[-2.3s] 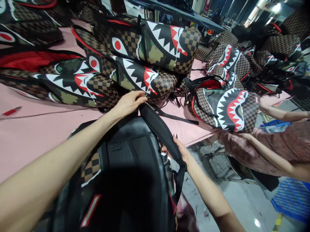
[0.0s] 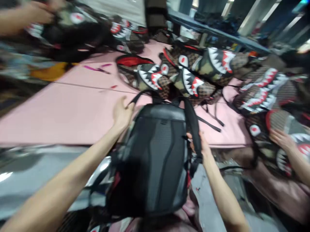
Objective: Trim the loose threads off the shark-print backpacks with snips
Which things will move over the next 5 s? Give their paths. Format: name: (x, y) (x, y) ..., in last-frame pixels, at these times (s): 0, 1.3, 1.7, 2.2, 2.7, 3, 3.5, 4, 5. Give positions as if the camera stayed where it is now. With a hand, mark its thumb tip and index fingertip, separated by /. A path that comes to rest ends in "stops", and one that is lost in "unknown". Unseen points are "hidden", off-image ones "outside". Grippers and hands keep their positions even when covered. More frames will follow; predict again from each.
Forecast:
shark-print backpack with black padded back: (155, 158) (162, 167) (163, 166) (161, 166) (161, 166) (158, 166) (159, 164) stops
small black thread snips: hidden (215, 179) (219, 187) (219, 173) (219, 160) (217, 159) (215, 172) (220, 177) (212, 175)
left hand: (132, 108)/(126, 100) (200, 180)/(199, 172) (201, 180)/(200, 172) (205, 184)/(204, 179) (208, 186)/(205, 181) (201, 178)/(199, 184) (199, 180)/(198, 181) (198, 182)/(197, 185) (199, 179)/(198, 188)
right hand: (197, 131)/(188, 136) (205, 175)/(203, 175) (206, 180)/(205, 174) (203, 172)/(204, 162) (210, 157)/(207, 161) (207, 154)/(205, 159) (213, 174)/(213, 163) (207, 183)/(203, 176) (205, 176)/(198, 169)

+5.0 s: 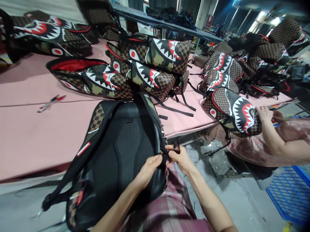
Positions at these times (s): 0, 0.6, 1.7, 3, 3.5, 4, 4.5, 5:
shark-print backpack with black padded back: (121, 156) (121, 158) (127, 151) (129, 156) (130, 159) (130, 159) (129, 158) (135, 162)
small black thread snips: (176, 149) (196, 147) (231, 171) (179, 192) (174, 187) (173, 187) (173, 187) (183, 184)
left hand: (165, 156)/(168, 164) (168, 146)/(165, 150) (165, 133)/(164, 134) (167, 180)/(168, 181) (168, 180)/(167, 183) (168, 180)/(167, 181) (170, 179)/(167, 180) (176, 183)/(169, 194)
right hand: (169, 151)/(165, 148) (187, 143)/(183, 145) (230, 175)/(220, 171) (177, 193)/(176, 185) (174, 192)/(174, 184) (173, 190)/(172, 186) (173, 188)/(173, 184) (181, 187)/(179, 182)

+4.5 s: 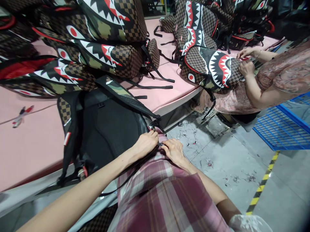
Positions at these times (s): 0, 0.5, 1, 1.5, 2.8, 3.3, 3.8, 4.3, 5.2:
shark-print backpack with black padded back: (108, 131) (109, 130) (109, 131) (110, 132) (111, 133) (112, 136) (111, 136) (108, 133) (93, 137)
small black thread snips: (162, 145) (171, 142) (162, 148) (161, 147) (174, 143) (160, 146) (162, 145) (167, 139) (141, 122)
left hand: (156, 140)/(155, 142) (158, 139)/(155, 149) (155, 140)/(155, 142) (154, 140)/(154, 143) (159, 171)/(163, 165) (154, 178)/(158, 173) (90, 183)/(96, 180) (62, 180)/(74, 177) (18, 169)/(42, 163)
right hand: (162, 146)/(161, 144) (169, 143)/(168, 141) (163, 148)/(163, 147) (162, 148)/(162, 147) (174, 144)/(172, 142) (162, 147)/(161, 146) (161, 145)/(161, 144) (165, 142)/(167, 139) (130, 125)/(136, 125)

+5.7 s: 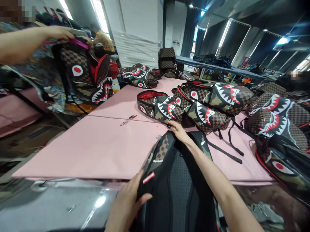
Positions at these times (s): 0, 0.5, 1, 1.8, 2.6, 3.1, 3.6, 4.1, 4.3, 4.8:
shark-print backpack with black padded back: (179, 180) (178, 178) (173, 180) (173, 196) (189, 181) (193, 181) (190, 182) (188, 178) stops
small black thread snips: (199, 162) (183, 126) (186, 130) (184, 160) (207, 176) (208, 174) (203, 152) hidden hidden hidden
right hand: (171, 129)/(167, 126) (178, 124)/(176, 123) (179, 129)/(177, 130) (185, 164)/(179, 161) (201, 170)/(207, 175) (202, 170)/(205, 173) (201, 158)/(202, 152) (195, 161)/(196, 161) stops

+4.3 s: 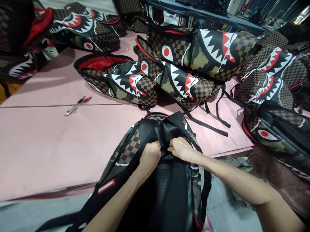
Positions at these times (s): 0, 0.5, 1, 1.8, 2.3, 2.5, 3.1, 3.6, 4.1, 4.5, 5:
shark-print backpack with black padded back: (157, 175) (157, 177) (157, 178) (152, 208) outside hidden outside outside outside outside (127, 216)
small black thread snips: hidden hidden hidden (186, 170) hidden hidden hidden hidden hidden hidden outside
left hand: (158, 145)/(159, 150) (158, 145)/(159, 150) (159, 145)/(160, 151) (147, 175)/(149, 175) unknown
right hand: (169, 150)/(171, 151) (167, 150)/(170, 151) (164, 150)/(167, 149) (183, 173)/(181, 170) outside outside outside outside/(152, 229) outside outside/(145, 229) outside/(198, 227)

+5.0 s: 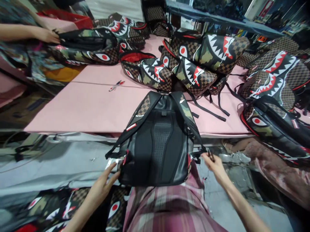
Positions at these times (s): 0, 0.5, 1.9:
shark-print backpack with black padded back: (159, 140) (177, 127) (180, 130)
small black thread snips: (210, 155) hidden (226, 161)
left hand: (121, 167)/(121, 161) (160, 152)/(159, 155) (164, 157)/(162, 159)

